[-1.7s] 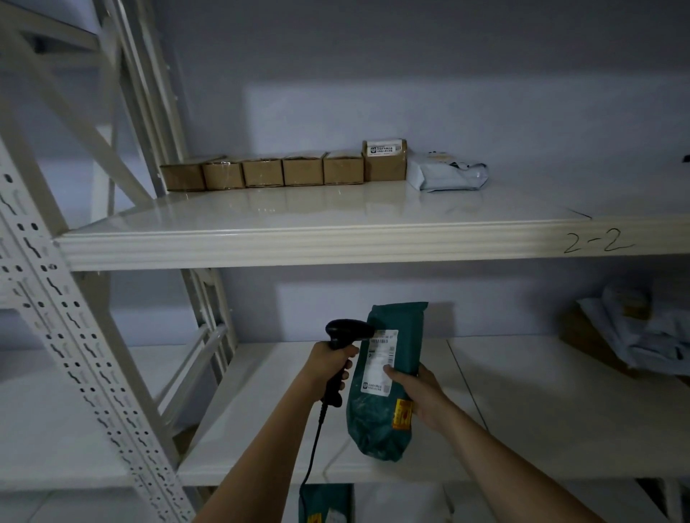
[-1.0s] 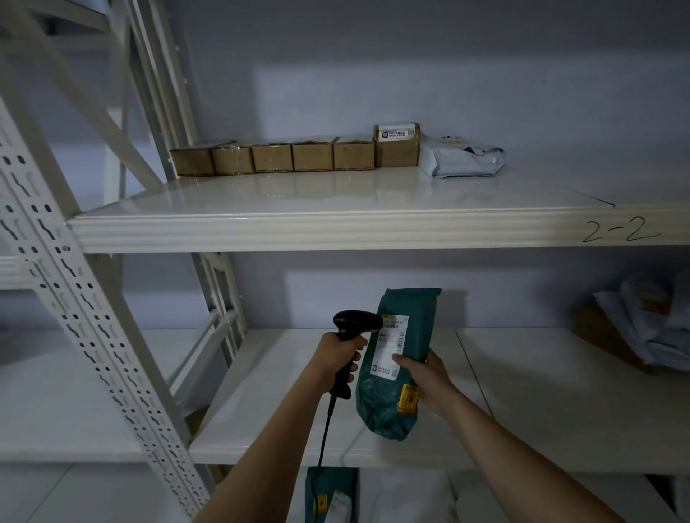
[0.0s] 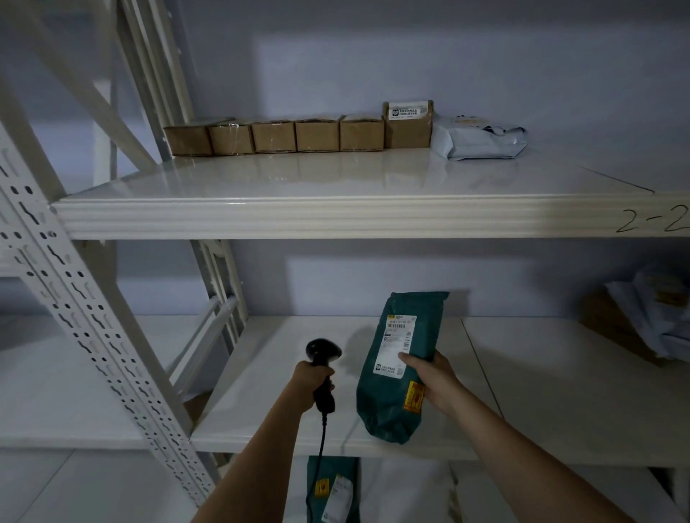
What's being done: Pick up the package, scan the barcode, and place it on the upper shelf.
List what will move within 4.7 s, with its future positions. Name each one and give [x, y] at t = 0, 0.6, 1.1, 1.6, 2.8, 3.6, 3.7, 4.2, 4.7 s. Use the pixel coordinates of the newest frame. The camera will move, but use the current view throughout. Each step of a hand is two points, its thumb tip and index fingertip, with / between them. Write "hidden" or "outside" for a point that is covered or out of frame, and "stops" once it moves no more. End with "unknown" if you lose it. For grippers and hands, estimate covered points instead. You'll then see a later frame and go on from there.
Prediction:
green plastic mailer: [399, 364] [390, 395] [410, 381] [557, 381] [640, 139] [539, 148] [530, 147] [522, 144] [522, 140]
black barcode scanner: [322, 367] [301, 386] [299, 380] stops
left hand: [332, 378]/[329, 376] [302, 391]/[294, 396] [378, 349]/[379, 345] [549, 354]/[553, 339] [668, 74]/[626, 89] [549, 137]/[540, 131] [525, 137]/[522, 133] [515, 136]/[514, 124] [664, 110]/[665, 126]
right hand: [397, 358]/[403, 348] [389, 370]/[392, 371] [422, 354]/[434, 346] [617, 359]/[593, 351] outside [591, 138]/[577, 131] [579, 136]/[567, 128] [565, 132]/[554, 116] outside/[688, 107]

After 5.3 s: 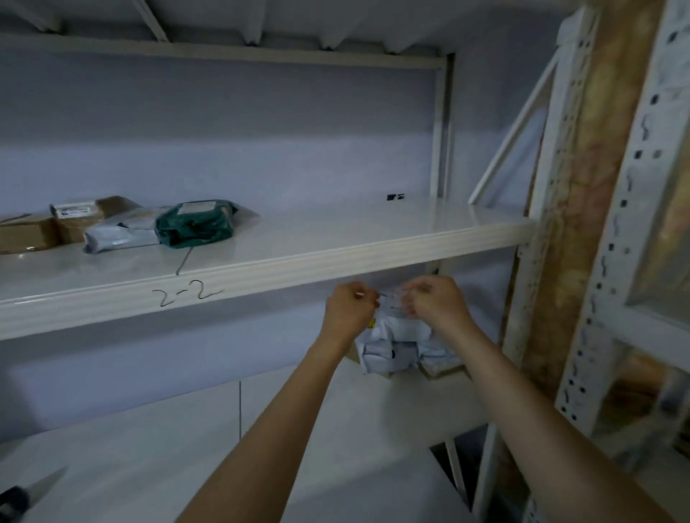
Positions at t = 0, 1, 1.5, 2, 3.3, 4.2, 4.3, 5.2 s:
black barcode scanner: [11, 504] [11, 504] [11, 504] [11, 504] [11, 504] outside [10, 519] outside
bulky gray mailer: [397, 318] [404, 313] [410, 317] [408, 320] [119, 422] [84, 442] [88, 442] [84, 429]
left hand: [374, 293]/[382, 303] [376, 307]/[378, 308] [402, 309]/[399, 310] [408, 306]/[395, 309] [91, 418]/[94, 429] [30, 501]/outside [17, 522]/outside [4, 430]/[7, 437]
right hand: [413, 296]/[410, 303] [427, 309]/[429, 313] [418, 305]/[419, 312] unknown

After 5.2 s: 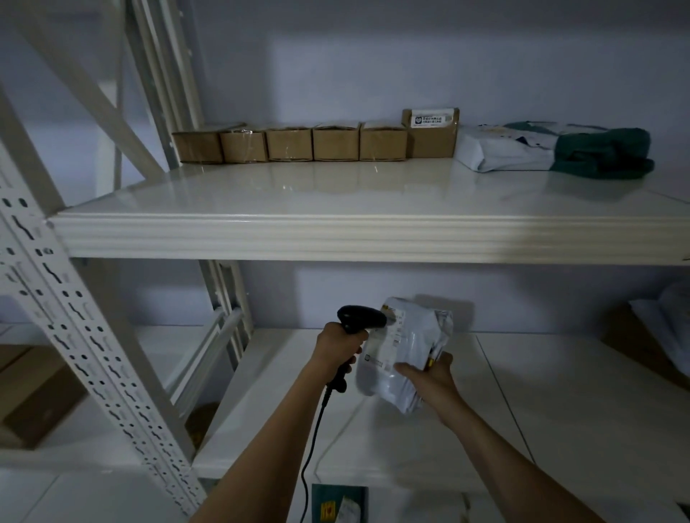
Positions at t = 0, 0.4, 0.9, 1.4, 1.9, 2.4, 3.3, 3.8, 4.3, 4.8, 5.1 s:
black barcode scanner: [351, 335] [355, 333] [336, 356] [321, 404] [314, 401] stops
bulky gray mailer: [404, 352] [404, 352] [401, 357] [408, 388] [429, 385] [607, 382] outside outside [640, 138] [611, 137] [638, 134]
left hand: [362, 336]/[361, 342] [364, 334]/[363, 340] [346, 369]/[343, 365] [328, 403]/[316, 410] [395, 363]/[395, 362] [606, 347]/[611, 357] outside outside [675, 135]/[638, 128] [635, 134]/[616, 129] [675, 124]/[632, 118]
right hand: [396, 367]/[426, 357] [397, 368]/[427, 358] [398, 366]/[424, 361] [416, 379]/[423, 387] [444, 369]/[442, 372] [686, 368]/[677, 357] outside outside outside [652, 139]/[653, 124] outside

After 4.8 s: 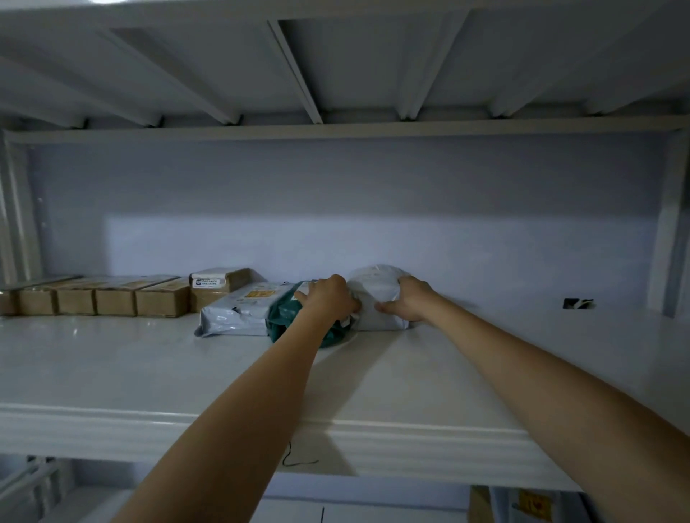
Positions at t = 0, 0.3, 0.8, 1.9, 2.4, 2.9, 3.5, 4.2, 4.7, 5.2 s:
left hand: [356, 302]/[340, 298] [366, 299]/[344, 290] [515, 384]/[549, 393] outside outside outside/[634, 515] outside outside outside outside
right hand: [373, 307]/[392, 291] [388, 304]/[417, 286] [565, 386]/[544, 391] unknown

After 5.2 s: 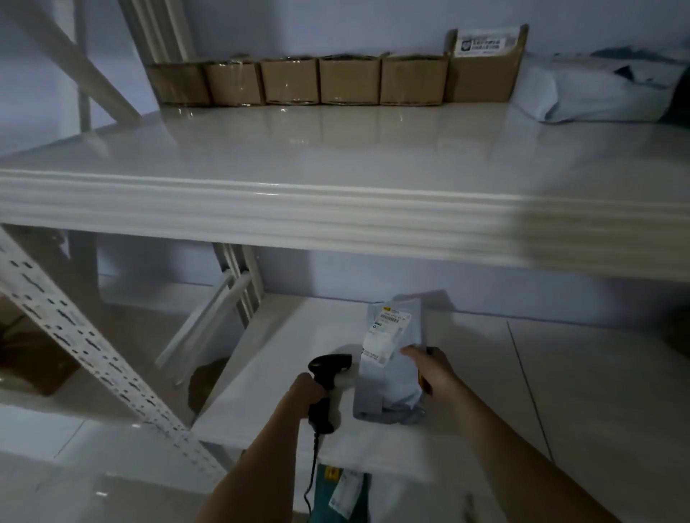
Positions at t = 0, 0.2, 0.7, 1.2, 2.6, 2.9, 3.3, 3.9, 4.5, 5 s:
black barcode scanner: [323, 385] [331, 375] [348, 327] [367, 316] [333, 378] [329, 378] [328, 365] stops
gray mailer with slanted label: [389, 361] [397, 373] [413, 370] [417, 360] [413, 382] [408, 379] [448, 378] outside hidden hidden
left hand: [334, 391]/[313, 390] [331, 380]/[325, 386] [349, 342]/[350, 339] [368, 335]/[366, 338] [334, 384]/[326, 390] [331, 384]/[319, 388] [417, 338]/[432, 348] outside unknown
right hand: [402, 349]/[406, 363] [406, 368]/[412, 380] [417, 369]/[434, 361] [417, 362]/[437, 350] [422, 368]/[438, 369] [421, 367]/[431, 366] [474, 353]/[481, 354] outside unknown

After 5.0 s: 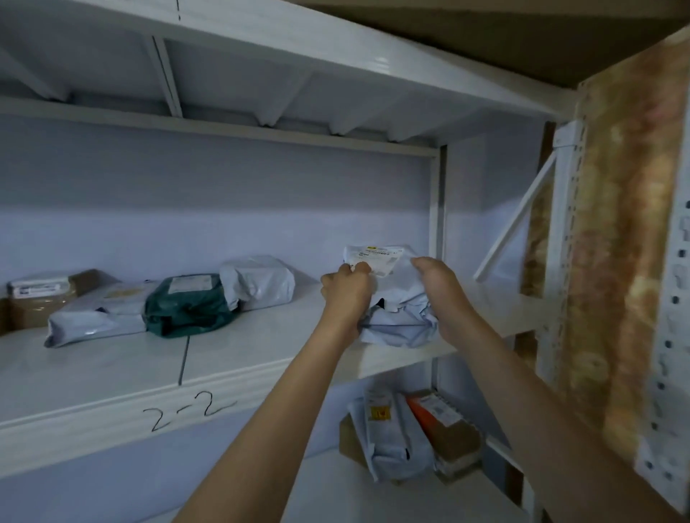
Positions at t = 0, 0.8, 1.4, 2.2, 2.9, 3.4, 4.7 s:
gray mailer with slanted label: [391, 295] [334, 291] [322, 284] stops
narrow gray mailer with yellow sticker: [383, 425] [383, 425] [383, 425] [383, 425] [383, 425] [382, 424] [260, 516]
left hand: [365, 267]/[368, 272] [318, 285]/[307, 293] [304, 291]/[288, 287] [319, 274]/[310, 284] [423, 382]/[440, 387] [378, 415]/[380, 417] [252, 519]/outside
right hand: [405, 253]/[406, 266] [342, 279]/[345, 278] [330, 281]/[328, 287] [358, 256]/[362, 256] [437, 356]/[422, 363] [413, 413]/[411, 415] outside/[251, 519]

